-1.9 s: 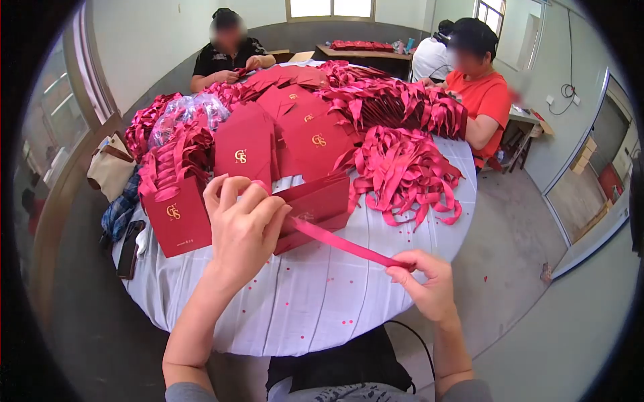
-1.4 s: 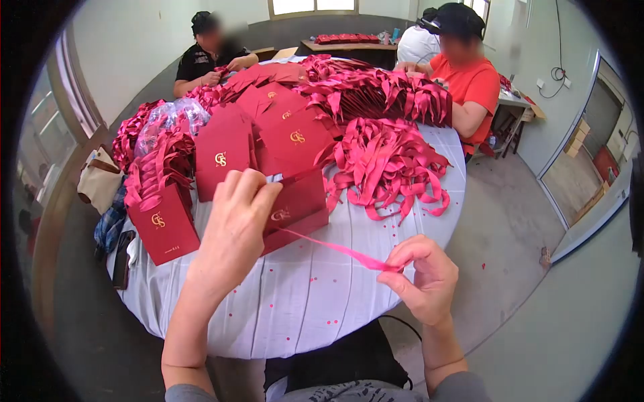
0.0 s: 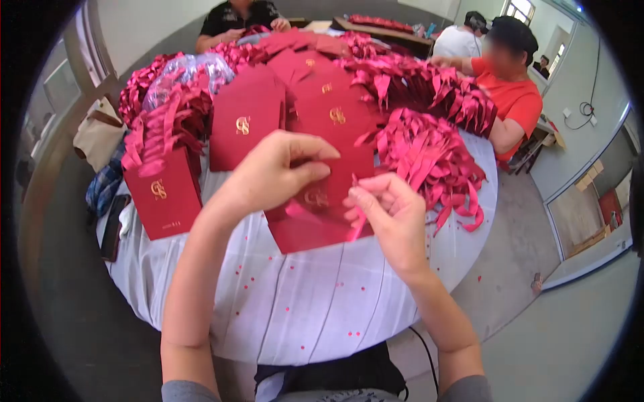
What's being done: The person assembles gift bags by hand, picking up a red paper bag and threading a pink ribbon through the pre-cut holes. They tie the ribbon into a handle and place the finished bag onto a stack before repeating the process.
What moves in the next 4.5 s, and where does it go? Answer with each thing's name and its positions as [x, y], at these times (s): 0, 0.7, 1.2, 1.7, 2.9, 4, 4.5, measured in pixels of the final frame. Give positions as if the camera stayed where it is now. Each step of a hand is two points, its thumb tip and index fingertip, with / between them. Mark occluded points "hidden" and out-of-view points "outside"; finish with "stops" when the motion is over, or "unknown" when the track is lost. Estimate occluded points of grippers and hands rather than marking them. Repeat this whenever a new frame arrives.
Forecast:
red paper gift bag with gold logo: [320, 201] [325, 209] [334, 215] [335, 221] [326, 238] [342, 233] [364, 236]
pink satin ribbon: [337, 224] [338, 240] [346, 255] [362, 254] [369, 247] [375, 248] [385, 225]
left hand: [325, 173]/[334, 162] [333, 183]/[339, 175] [340, 190]/[347, 179] [349, 195]/[352, 181] [353, 206]/[368, 187] [363, 216]/[369, 192] [364, 214]/[372, 192]
right hand: [355, 191]/[358, 189] [349, 192]/[353, 197] [357, 201]/[358, 204] [364, 203]/[368, 208] [368, 199]/[375, 201] [384, 186]/[385, 187] [371, 190]/[368, 184]

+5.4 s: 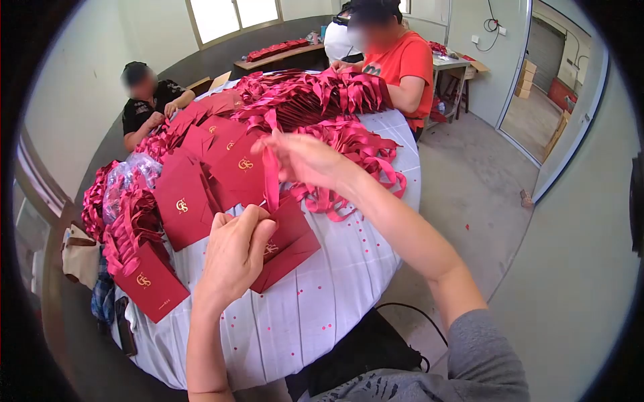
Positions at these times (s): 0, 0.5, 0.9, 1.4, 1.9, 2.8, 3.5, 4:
red paper gift bag with gold logo: [281, 244] [280, 242] [277, 245] [278, 250] [275, 279] [276, 283] [279, 286] [301, 311]
pink satin ribbon: [272, 176] [270, 181] [270, 180] [262, 220] [256, 254] [258, 256] [257, 258] [285, 275]
left hand: [269, 230]/[261, 224] [270, 226]/[262, 223] [268, 226]/[261, 221] [197, 234]/[197, 234] [230, 239]/[237, 247] [225, 246]/[231, 255] [227, 248]/[231, 252] [260, 258]/[248, 234]
right hand: [270, 136]/[256, 153] [257, 199]/[253, 210] [257, 187]/[256, 202] [270, 182]/[270, 197] [253, 217]/[258, 227] [254, 227]/[263, 235] [252, 223]/[250, 232] [250, 229]/[249, 237]

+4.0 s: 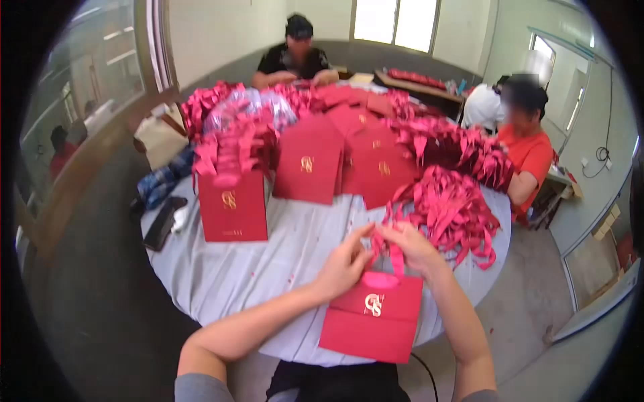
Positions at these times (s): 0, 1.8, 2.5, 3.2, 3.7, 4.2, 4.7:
red paper gift bag with gold logo: [372, 316] [299, 220] [337, 234] [393, 196] [374, 241] [378, 239] [382, 235]
pink satin ribbon: [380, 278] hidden hidden hidden [361, 197] [360, 199] [353, 203]
left hand: [369, 253]/[371, 227] [296, 191]/[309, 200] [355, 248]/[357, 258] [330, 215]/[342, 215] [342, 234]/[362, 218] [345, 234]/[358, 221] [348, 244]/[363, 225]
right hand: [378, 224]/[368, 230] [400, 211]/[377, 221] [368, 246]/[363, 256] [436, 189]/[430, 187] [371, 235]/[376, 220] [398, 224]/[394, 208] [402, 209]/[399, 194]

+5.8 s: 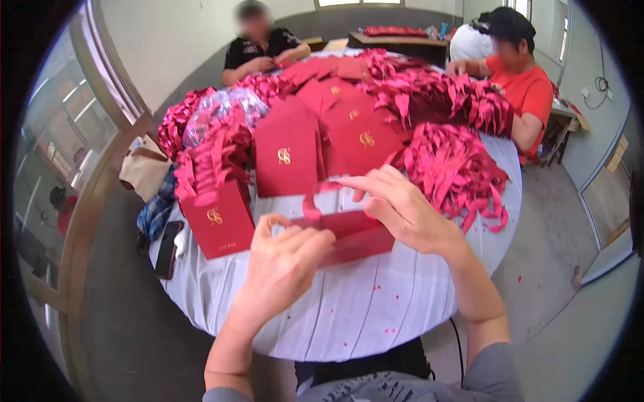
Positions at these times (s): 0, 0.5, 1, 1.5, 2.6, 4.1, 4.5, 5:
red paper gift bag with gold logo: [344, 238] [322, 214] [316, 212] [317, 223] [322, 235] [332, 218] stops
pink satin ribbon: [314, 201] [308, 171] [295, 168] [304, 176] [312, 185] [333, 184] stops
pink satin ribbon: hidden [399, 196] [390, 205] [338, 215] [329, 243] [327, 252] [329, 257] [354, 301]
left hand: [324, 249]/[326, 244] [281, 214]/[281, 204] [274, 210]/[273, 201] [275, 217]/[282, 202] [291, 235]/[298, 209] [299, 243]/[309, 215] [300, 247]/[311, 219] [303, 248]/[312, 219]
right hand: [359, 207]/[347, 182] [423, 169]/[420, 164] [389, 196]/[384, 193] [324, 189]/[323, 184] [308, 230]/[319, 229] [308, 244]/[315, 241] [310, 245]/[312, 236] [312, 240]/[312, 235]

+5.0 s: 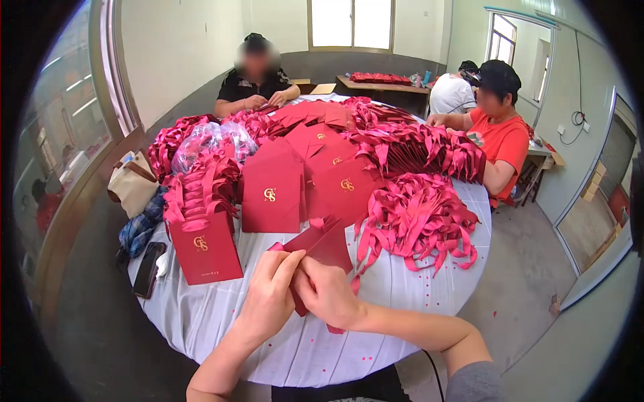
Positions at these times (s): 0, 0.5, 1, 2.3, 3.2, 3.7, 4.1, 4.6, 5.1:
red paper gift bag with gold logo: [318, 253] [322, 255] [310, 277] [305, 270] [316, 266] [319, 263] [306, 259] [291, 255] [303, 257]
pink satin ribbon: [316, 223] [320, 224] hidden hidden hidden [291, 244] [276, 240] [293, 218] [306, 221]
pink satin ribbon: [335, 327] [349, 326] [351, 316] [338, 324] [326, 298] [318, 286] [311, 280] [295, 261] [329, 237]
left hand: [288, 278]/[299, 253] [287, 280]/[304, 251] [287, 270]/[295, 260] [286, 273]/[287, 266] [295, 275]/[302, 262] [295, 270]/[301, 259] [286, 263]/[286, 252] [267, 250]/[263, 241] [274, 247]/[271, 241]
right hand: [297, 272]/[297, 267] [300, 272]/[302, 265] [300, 273]/[306, 256] [300, 257]/[306, 258] [277, 220]/[280, 221] [250, 196]/[253, 199] [269, 175]/[270, 175] [312, 272]/[319, 270] [379, 227]/[380, 223]

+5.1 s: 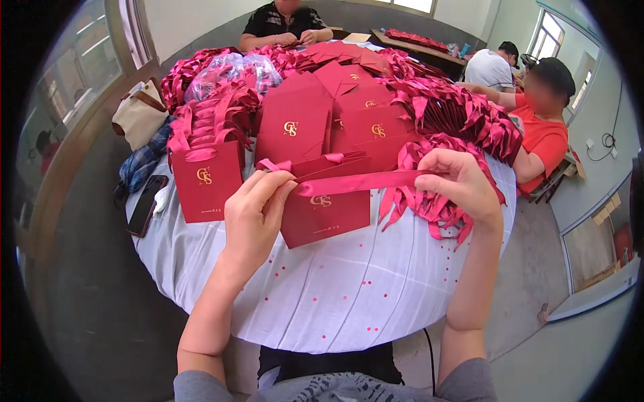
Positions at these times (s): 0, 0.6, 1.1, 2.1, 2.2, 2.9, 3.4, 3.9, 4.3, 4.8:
red paper gift bag with gold logo: [324, 201] [337, 201] [348, 187] [360, 193] [360, 194] [365, 194] [374, 201] [372, 205] [358, 204] [361, 211]
pink satin ribbon: [357, 182] [398, 179] [366, 215] [362, 208] [361, 209] [368, 208] [385, 184] [381, 187] [368, 234] [367, 239]
left hand: [290, 185]/[288, 177] [314, 177]/[312, 170] [334, 151]/[334, 142] [366, 155]/[369, 148] [366, 157]/[369, 150] [364, 160]/[371, 148] [372, 164]/[380, 154] [372, 168]/[383, 160] [354, 178]/[364, 160] [354, 189]/[359, 164]
right hand: [418, 181]/[419, 176] [453, 162]/[442, 153] [397, 164]/[372, 173] [378, 170]/[381, 187] [378, 172]/[381, 188] [382, 171]/[386, 189] [382, 171]/[387, 182] [379, 170]/[378, 176] [389, 164]/[396, 166] [368, 177]/[384, 177]

